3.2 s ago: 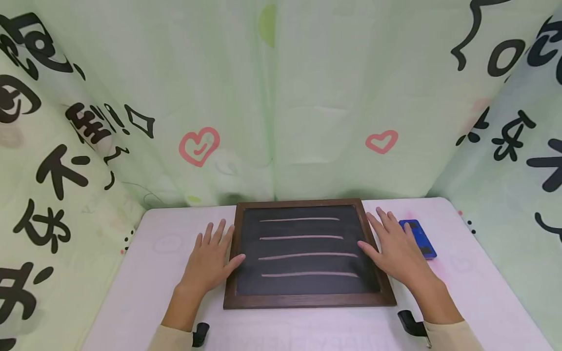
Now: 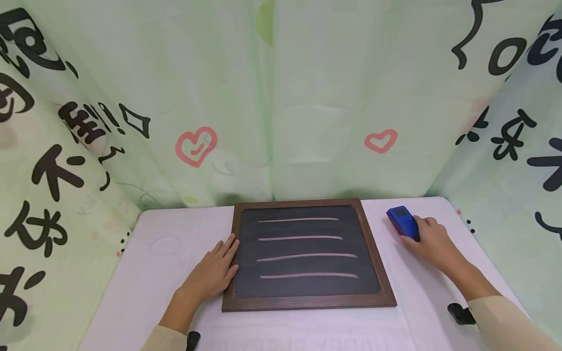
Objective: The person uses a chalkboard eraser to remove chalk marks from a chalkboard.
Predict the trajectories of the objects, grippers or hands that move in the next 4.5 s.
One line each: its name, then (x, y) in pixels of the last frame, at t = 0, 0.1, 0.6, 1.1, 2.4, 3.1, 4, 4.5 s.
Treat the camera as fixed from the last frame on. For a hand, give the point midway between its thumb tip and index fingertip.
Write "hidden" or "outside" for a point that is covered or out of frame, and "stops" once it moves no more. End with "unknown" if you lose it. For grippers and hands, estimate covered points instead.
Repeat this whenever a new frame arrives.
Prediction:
blue chalkboard eraser: (406, 225) (403, 223) (381, 216) (360, 217) (331, 215) (309, 216) (267, 216) (254, 219)
right hand: (412, 226) (411, 225) (388, 217) (368, 215) (339, 213) (317, 213) (277, 215) (263, 218)

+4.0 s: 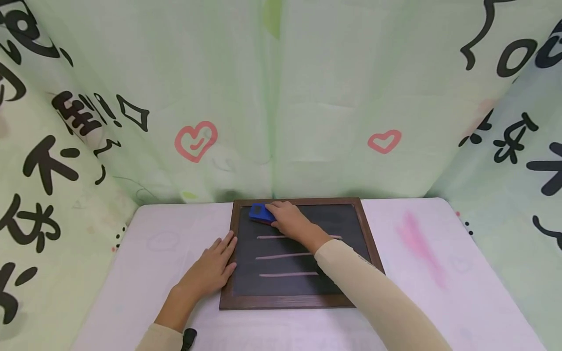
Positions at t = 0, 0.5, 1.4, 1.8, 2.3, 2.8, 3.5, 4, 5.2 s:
blue chalkboard eraser: (267, 214) (254, 217) (273, 215) (299, 215) (333, 214) (337, 214) (311, 216) (285, 215) (260, 219)
right hand: (276, 213) (263, 216) (282, 215) (308, 215) (341, 213) (346, 213) (319, 215) (292, 215) (268, 219)

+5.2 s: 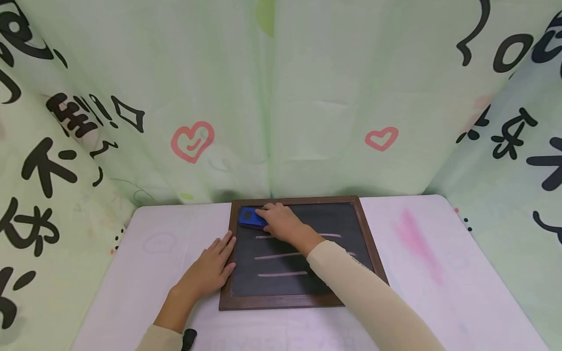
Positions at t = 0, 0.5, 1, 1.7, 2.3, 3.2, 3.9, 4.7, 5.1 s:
blue chalkboard eraser: (258, 218) (275, 217) (307, 216) (336, 216) (338, 219) (330, 227) (301, 226) (266, 225) (255, 229)
right hand: (267, 218) (283, 218) (315, 215) (344, 215) (346, 219) (339, 228) (309, 226) (275, 226) (266, 230)

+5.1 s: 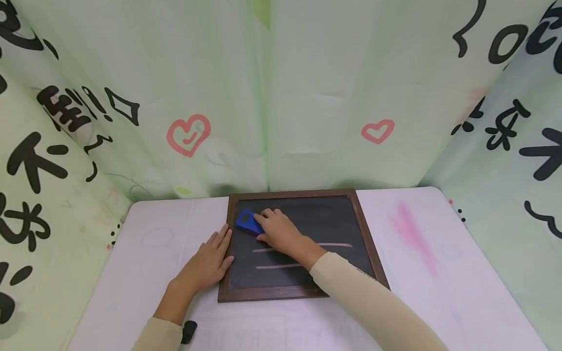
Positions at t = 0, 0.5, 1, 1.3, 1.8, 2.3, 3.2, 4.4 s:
blue chalkboard eraser: (253, 223) (251, 232) (264, 233) (280, 230) (308, 224) (330, 223) (312, 220) (252, 233)
right hand: (263, 224) (261, 232) (274, 233) (289, 230) (317, 223) (338, 222) (320, 220) (262, 232)

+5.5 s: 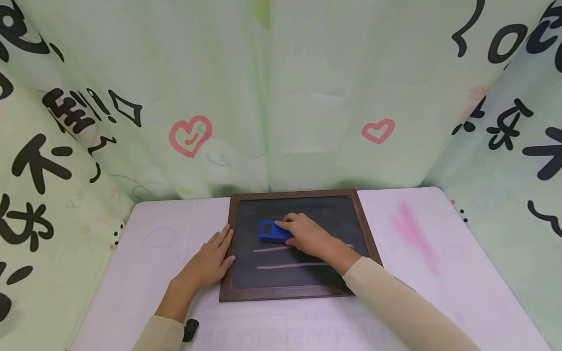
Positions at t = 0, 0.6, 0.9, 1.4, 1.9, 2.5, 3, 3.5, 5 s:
blue chalkboard eraser: (278, 232) (307, 227) (325, 225) (339, 227) (341, 232) (341, 241) (331, 241) (313, 240) (255, 241)
right hand: (287, 231) (316, 226) (333, 225) (349, 226) (349, 231) (349, 239) (339, 240) (320, 239) (264, 240)

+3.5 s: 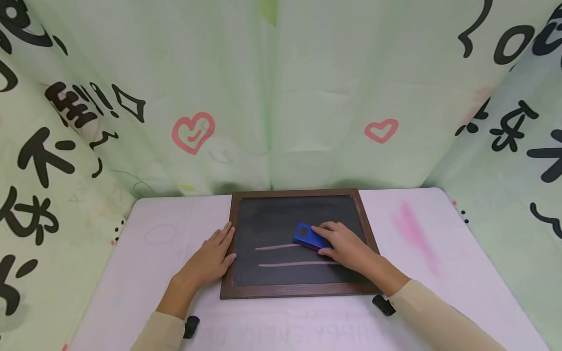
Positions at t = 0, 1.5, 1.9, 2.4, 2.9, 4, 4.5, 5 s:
blue chalkboard eraser: (314, 239) (256, 239) (255, 243) (257, 246) (273, 245) (338, 238) (345, 238) (327, 238)
right hand: (322, 238) (266, 237) (264, 242) (266, 245) (281, 243) (346, 237) (353, 238) (333, 238)

